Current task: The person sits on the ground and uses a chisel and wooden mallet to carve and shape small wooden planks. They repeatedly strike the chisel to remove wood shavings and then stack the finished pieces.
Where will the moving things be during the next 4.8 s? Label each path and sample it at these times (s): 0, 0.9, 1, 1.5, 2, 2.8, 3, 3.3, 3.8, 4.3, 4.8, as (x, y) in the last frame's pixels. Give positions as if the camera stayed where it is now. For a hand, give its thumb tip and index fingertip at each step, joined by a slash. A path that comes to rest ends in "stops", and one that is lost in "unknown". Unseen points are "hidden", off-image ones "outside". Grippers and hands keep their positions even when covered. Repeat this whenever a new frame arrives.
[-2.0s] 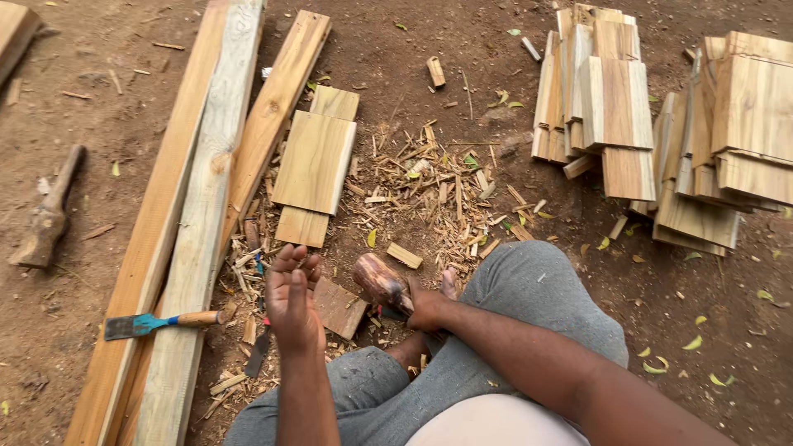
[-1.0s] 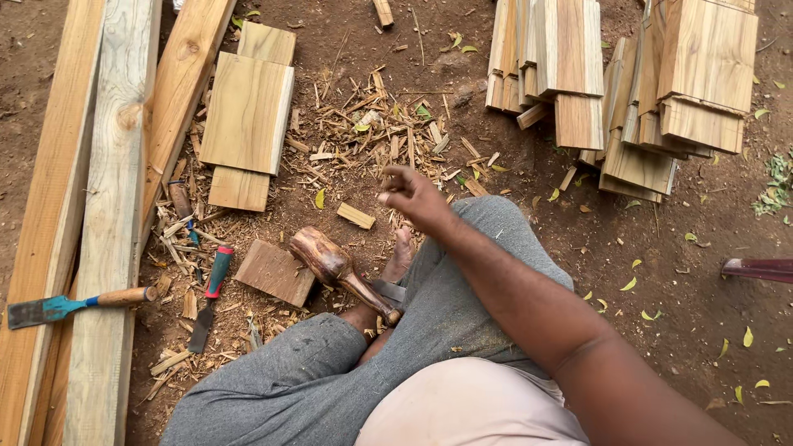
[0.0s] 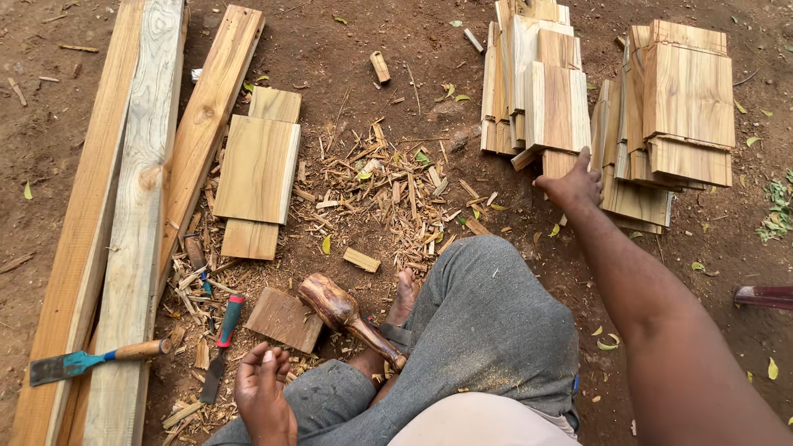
wooden plank with tenon ends: (559, 109) (335, 370) (332, 374) (349, 332) (347, 312) (307, 324) (324, 319) (350, 302) (355, 316) (338, 410) (380, 360)
left hand: (268, 355)/(267, 347) (240, 298)/(251, 291) (237, 306)/(252, 299) (219, 322)/(225, 313) (218, 331)/(227, 326) (217, 311)/(228, 307) (237, 309)/(235, 301) (262, 314)/(258, 301) (284, 299)/(270, 289) (422, 318)/(393, 268) (332, 309)/(330, 291)
right hand: (536, 184)/(593, 147) (472, 294)/(443, 235) (471, 268)/(474, 203) (490, 213)/(475, 226) (451, 196)/(443, 194) (432, 182)/(427, 170) (423, 201)/(420, 193) (415, 213)/(418, 208) (408, 226)/(412, 219) (388, 303)/(388, 288) (380, 304)/(381, 293)

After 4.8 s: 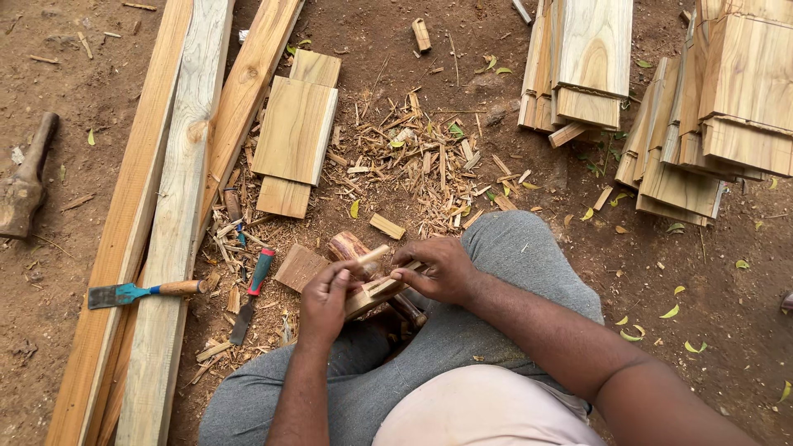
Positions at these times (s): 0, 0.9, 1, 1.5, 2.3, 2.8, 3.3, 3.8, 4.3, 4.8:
wooden mallet: (359, 258) (359, 258) (359, 258) (359, 258) (364, 253) (368, 244) (410, 241) (420, 253) (438, 229) (419, 230)
wooden plank with tenon ends: (375, 292) (290, 266) (282, 277) (286, 273) (287, 269) (275, 263) (293, 277) (325, 285) (338, 309) (335, 316)
chisel with green and red handle: (413, 300) (413, 300) (413, 300) (390, 294) (360, 287) (352, 258) (400, 235) (410, 243) (416, 248) (396, 258)
left hand: (349, 275)/(349, 258) (299, 285)/(279, 257) (289, 294)/(271, 266) (296, 291)/(266, 279) (287, 288)/(260, 253) (273, 292)/(257, 263) (298, 327)/(276, 293) (323, 329)/(308, 303) (342, 327)/(330, 314) (347, 298)/(319, 304)
right hand: (394, 273)/(397, 264) (404, 223)/(404, 216) (391, 246)/(393, 235) (382, 299)/(405, 273) (378, 300)/(388, 282) (373, 269)/(377, 259) (423, 255)/(418, 249) (428, 259)/(424, 258) (424, 268)/(425, 267) (410, 284)/(415, 268)

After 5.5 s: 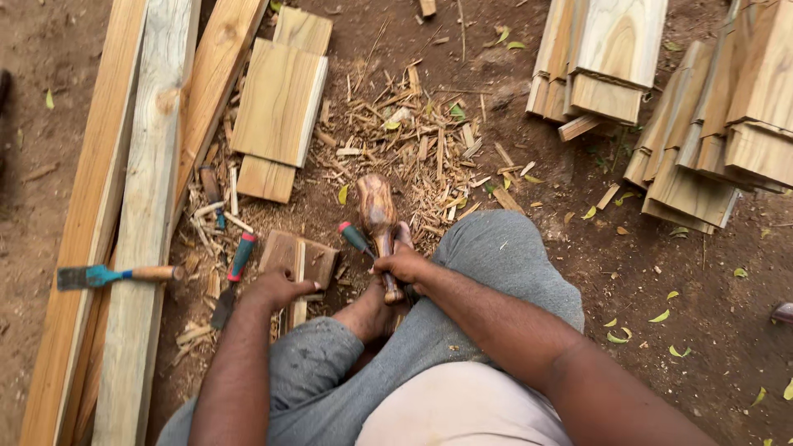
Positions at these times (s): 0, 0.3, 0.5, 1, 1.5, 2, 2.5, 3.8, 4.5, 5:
wooden mallet: (380, 223) (373, 215) (377, 228) (386, 234) (385, 233) (385, 228) (383, 220) (388, 224) (391, 206) (421, 214)
wooden plank with tenon ends: (297, 295) (287, 278) (261, 288) (270, 359) (308, 295) (310, 302) (295, 299) stops
chisel with green and red handle: (361, 243) (357, 242) (357, 246) (366, 248) (367, 250) (365, 242) (321, 254) (329, 239) (322, 241) (321, 237)
left hand: (314, 289)/(285, 277) (300, 303)/(278, 298) (271, 320)/(246, 313) (301, 339)/(288, 332) (307, 325)/(290, 321) (312, 270)/(294, 267) (292, 239)/(313, 235) (346, 244)/(336, 231) (343, 252)/(335, 235) (319, 223)/(326, 216)
right hand: (375, 268)/(380, 252) (377, 263)/(382, 246) (384, 268)/(384, 252) (388, 272)/(389, 250) (391, 271)/(396, 246) (394, 272)/(385, 245) (395, 262)/(387, 231) (389, 247)/(388, 211) (373, 233)/(380, 204) (412, 229)/(416, 223)

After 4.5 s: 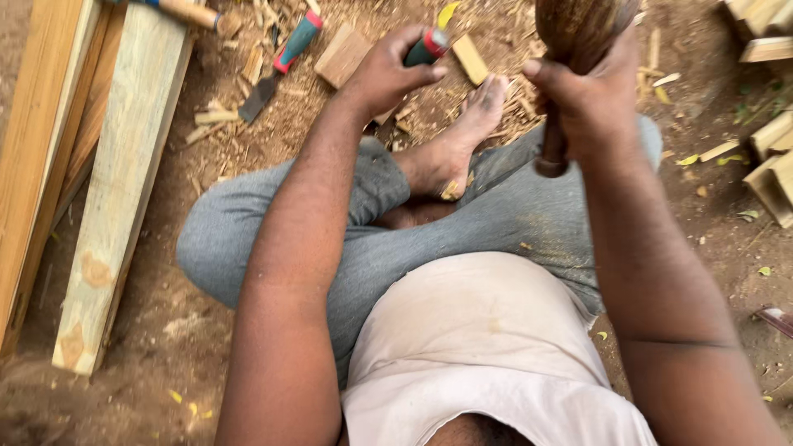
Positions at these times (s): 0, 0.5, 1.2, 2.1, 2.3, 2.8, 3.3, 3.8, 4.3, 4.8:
wooden mallet: (576, 43) (542, 83) (530, 73) (532, 78) (536, 78) (548, 76) (520, 70) (497, 72) (499, 71) (462, 70)
wooden plank with tenon ends: (404, 105) (404, 105) (391, 88) (368, 118) (372, 116) (361, 107) stops
chisel with green and red handle: (424, 50) (423, 43) (322, 110) (340, 92) (342, 90) (364, 50) (301, 93) (306, 112) (307, 112) (318, 111)
left hand: (443, 79)/(441, 51) (434, 20)/(440, 17) (374, 132)/(356, 108) (373, 115)/(357, 94) (383, 112)/(356, 89) (386, 65)/(363, 47) (339, 101)/(315, 89) (347, 109)/(327, 116) (344, 104)/(330, 118) (353, 102)/(334, 117)
right hand: (527, 71)/(554, 33) (524, 95)/(523, 92) (516, 79)/(506, 93) (521, 87)/(506, 94) (524, 90)/(508, 97) (531, 82)/(518, 95) (522, 81)/(502, 94) (496, 78)/(484, 92) (497, 78)/(488, 95) (427, 141)/(447, 78)

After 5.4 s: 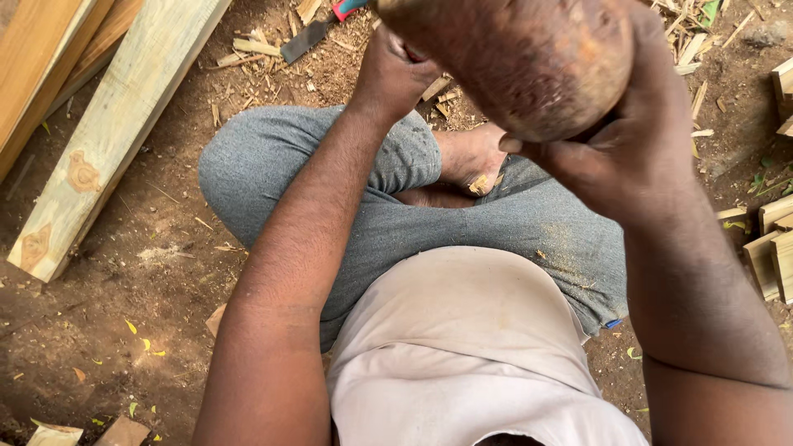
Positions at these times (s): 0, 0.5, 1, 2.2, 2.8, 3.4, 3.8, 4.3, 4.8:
wooden mallet: (527, 62) outside (525, 27) (625, 147) (630, 150) (630, 149) (609, 158) (618, 177) (629, 107)
chisel with green and red handle: (410, 52) (451, 20) hidden (400, 15) (415, 27) (399, 41) outside (494, 11) (489, 31)
left hand: (455, 48)/(438, 50) (479, 33)/(478, 2) (488, 13)/outside (412, 58)/(408, 40) (431, 57)/(408, 28) (412, 72)/(395, 51) outside (513, 25)/(499, 11) (512, 51)/(498, 39)
right hand: (498, 143)/(575, 18) (526, 93)/outside (539, 110)/(588, 16) (601, 189)/(636, 172) (604, 189)/(638, 175) (609, 191)/(636, 177) (589, 196)/(623, 183) (595, 213)/(611, 211) (580, 128)/(619, 103)

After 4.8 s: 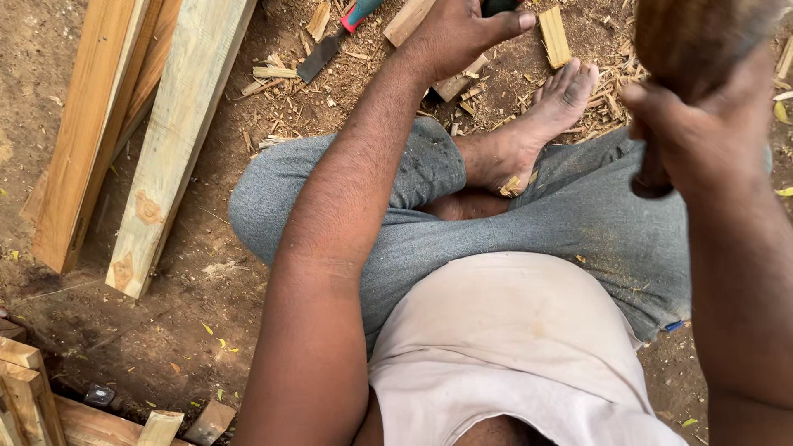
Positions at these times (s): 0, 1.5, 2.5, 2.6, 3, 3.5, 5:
wooden mallet: (694, 56) (594, 52) (721, 102) (719, 94) (720, 101) (710, 90) (729, 37)
wooden plank with tenon ends: (438, 64) (438, 64) (438, 64) (438, 64) (438, 64) (438, 64) outside
chisel with green and red handle: (499, 6) (485, 1) outside outside outside outside (675, 88)
left hand: (530, 22)/(515, 9) (509, 16)/outside unknown
right hand: (626, 97)/(681, 51) (542, 94)/(603, 28) (673, 159)/(712, 136) (673, 154)/(708, 134) (671, 151)/(706, 132) (665, 136)/(714, 114) (704, 104)/(687, 91)

